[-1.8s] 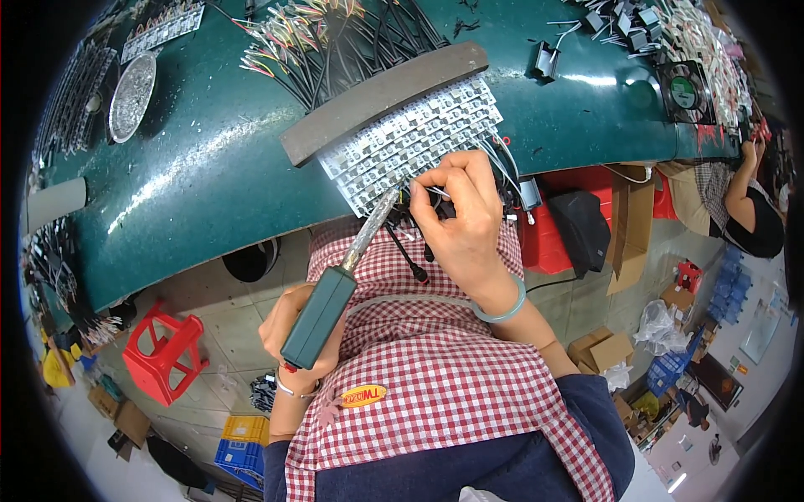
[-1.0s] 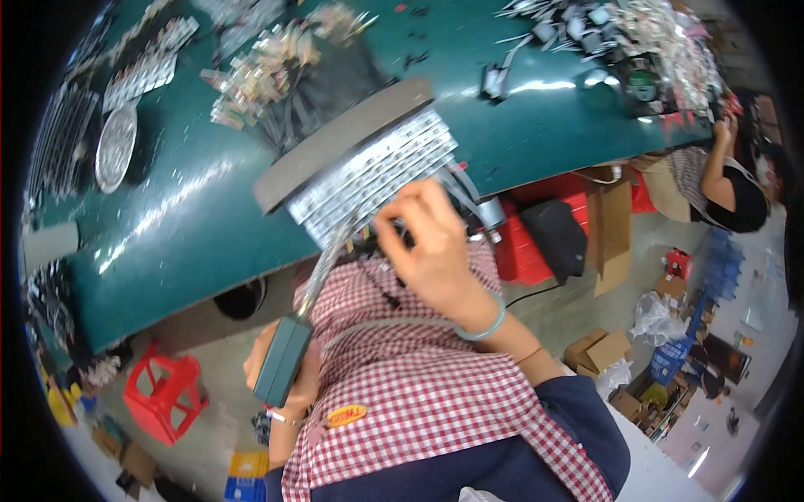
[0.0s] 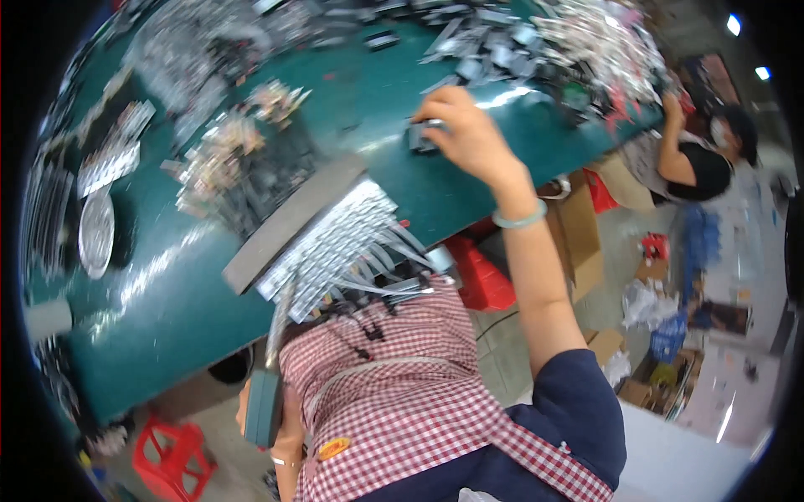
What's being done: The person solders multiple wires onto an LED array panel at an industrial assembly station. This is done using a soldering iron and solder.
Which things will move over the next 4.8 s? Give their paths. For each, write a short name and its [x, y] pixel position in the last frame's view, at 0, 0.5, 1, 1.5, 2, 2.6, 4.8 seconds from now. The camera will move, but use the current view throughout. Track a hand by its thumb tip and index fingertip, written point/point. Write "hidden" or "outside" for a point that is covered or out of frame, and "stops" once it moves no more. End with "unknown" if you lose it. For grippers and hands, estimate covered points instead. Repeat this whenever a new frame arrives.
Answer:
green soldering gun: [266, 380] [227, 351] [254, 315] [275, 349] [281, 348] [262, 382] [287, 404]
small black module with white leads: [423, 136] [388, 210] [341, 321] [312, 349] [314, 367] hidden hidden
small black module with white leads: hidden [441, 66] [403, 191] stops
left hand: [286, 390]/[270, 381] [295, 372]/[280, 352] [330, 349]/[270, 312] [324, 356]/[288, 337] [326, 365]/[292, 350] [293, 408]/[265, 382] [302, 410]/[287, 407]
right hand: [428, 131]/[419, 119] [393, 125]/[392, 126] [352, 298]/[350, 290] [325, 352]/[322, 346] [376, 341]/[380, 332] [345, 292]/[337, 285] [334, 306]/[325, 300]

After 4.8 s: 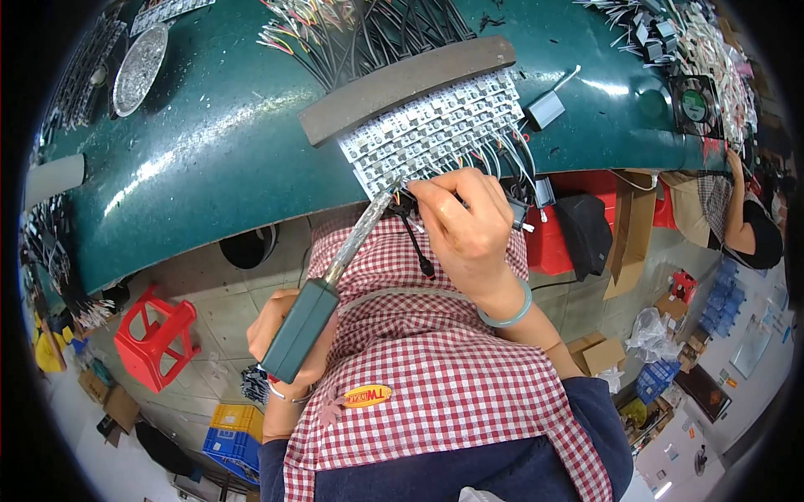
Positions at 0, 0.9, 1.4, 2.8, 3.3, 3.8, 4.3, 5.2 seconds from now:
green soldering gun: [317, 297] [327, 288] [323, 295] [264, 310] [313, 269] [315, 272] [192, 300] [127, 205]
left hand: [332, 310]/[317, 301] [334, 306]/[317, 291] [336, 312]/[320, 302] [285, 327]/[260, 311] [322, 305]/[301, 287] [321, 308]/[301, 296] [214, 330]/[179, 316] [171, 217]/[157, 203]

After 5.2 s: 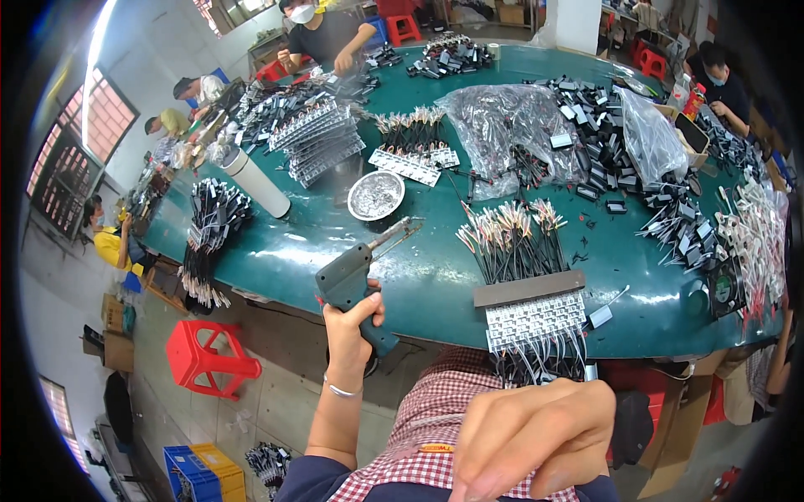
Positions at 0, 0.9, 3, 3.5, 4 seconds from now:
green soldering gun: [353, 267] [361, 286] [358, 283] [459, 294] [447, 307]
small black module with white leads: [599, 316] [599, 316] [584, 309] [554, 340] [490, 367]
left hand: [378, 294]/[370, 281] [389, 313]/[382, 298] [377, 313]/[374, 294] [478, 333]/[471, 306] [469, 344]/[455, 308]
right hand: [543, 490]/[487, 488] outside [582, 325]/[590, 305] [545, 355]/[568, 334] [493, 387]/[516, 364]

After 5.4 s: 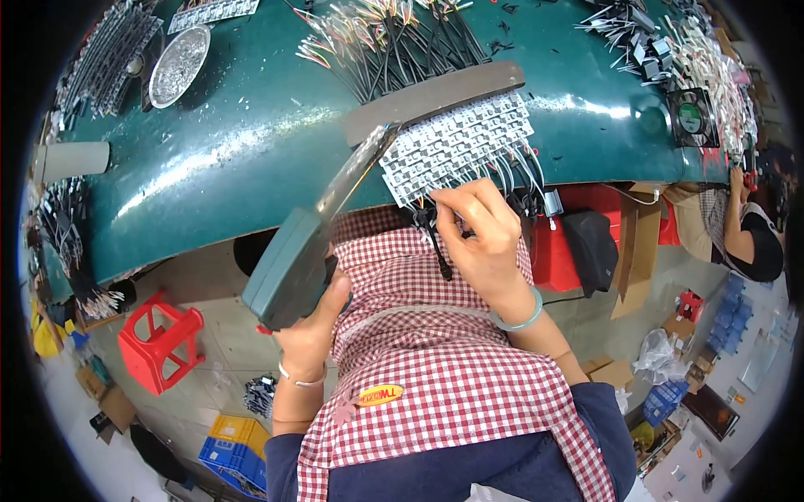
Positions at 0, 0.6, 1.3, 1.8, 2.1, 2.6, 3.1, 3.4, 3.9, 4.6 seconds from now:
green soldering gun: [303, 236] [326, 297] [333, 298] [340, 297] [350, 300] [329, 313] [335, 307] [339, 300] [313, 324] [300, 291]
left hand: [345, 280]/[313, 244] [347, 322]/[330, 308] [345, 324]/[332, 310] [342, 324]/[334, 311] [347, 321]/[335, 311] [336, 331]/[327, 317] [336, 329]/[329, 315] [339, 328]/[333, 313] [327, 333]/[315, 324] [334, 310]/[304, 288]
right hand: [443, 206]/[441, 195] [438, 208]/[433, 196] [433, 216]/[428, 201] [431, 217]/[426, 203] [431, 216]/[425, 202] [431, 215]/[426, 202] [428, 212]/[424, 199] [429, 214]/[424, 200] [428, 214]/[422, 199] [518, 202]/[528, 173]

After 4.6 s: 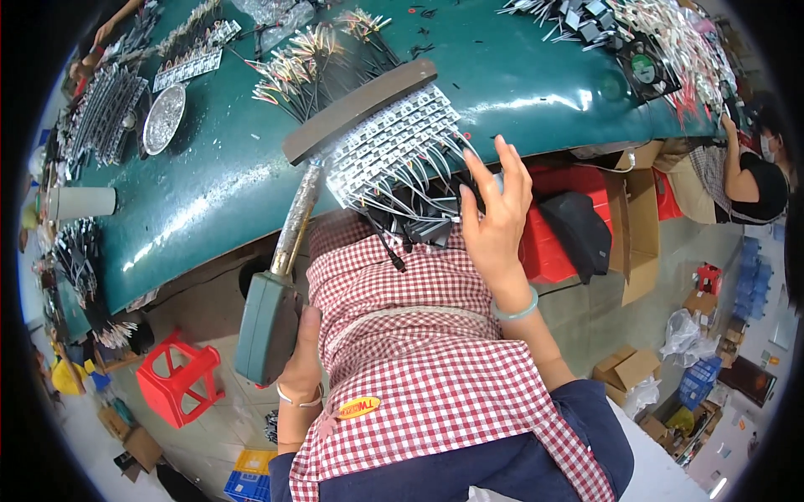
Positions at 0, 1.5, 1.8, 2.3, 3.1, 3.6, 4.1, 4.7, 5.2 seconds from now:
green soldering gun: [273, 294] [293, 234] [256, 220] [223, 227] [249, 237] [264, 227] [243, 241] [254, 214] [255, 198]
bunch of short black connector cables: hidden hidden outside outside outside outside outside [448, 4] [454, 23]
large clear plastic bag: [276, 15] [276, 15] [276, 15] [276, 15] outside outside outside stops
left hand: [305, 311]/[275, 290] [325, 259]/[301, 236] [292, 239]/[264, 218] [253, 233]/[232, 223] [273, 244]/[248, 226] [290, 241]/[266, 220] [274, 251]/[251, 238] [298, 233]/[266, 205] [302, 222]/[268, 189]
right hand: [470, 189]/[469, 158] [517, 211]/[512, 201] [453, 69]/[444, 65] outside [306, 1]/outside [321, 8]/outside outside [479, 30]/outside [434, 26]/[429, 18]

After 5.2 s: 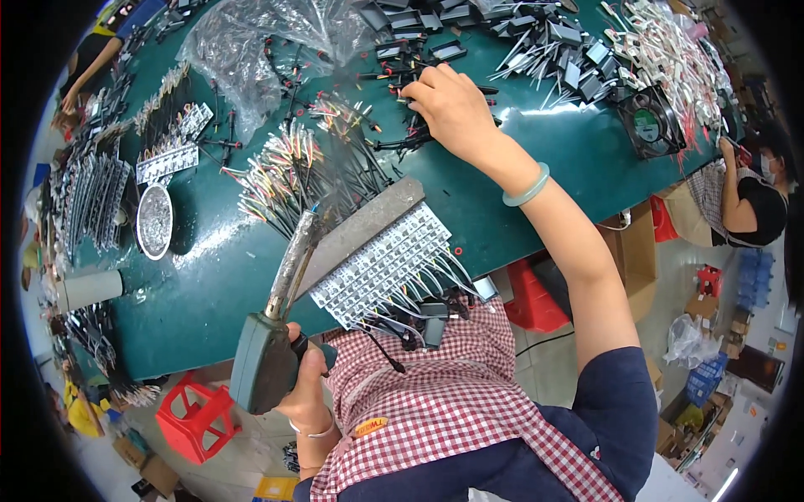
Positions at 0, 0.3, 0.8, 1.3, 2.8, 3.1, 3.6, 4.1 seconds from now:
green soldering gun: [266, 336] [257, 313] [352, 248] [360, 245] [355, 295] [360, 319] [371, 324] [375, 321]
short black connector cable: hidden [395, 187] [407, 301] [420, 304] [472, 252] stops
left hand: [312, 352]/[276, 327] [314, 335]/[274, 304] [394, 295]/[374, 258] [400, 301]/[379, 258] [389, 334]/[360, 292] [376, 345]/[361, 324] [377, 350]/[368, 333] [378, 346]/[373, 330]
right hand: [415, 104]/[409, 94] [414, 196]/[397, 176] [416, 308]/[408, 285] [421, 308]/[419, 290] [462, 253]/[466, 240] [456, 251]/[460, 242] stops

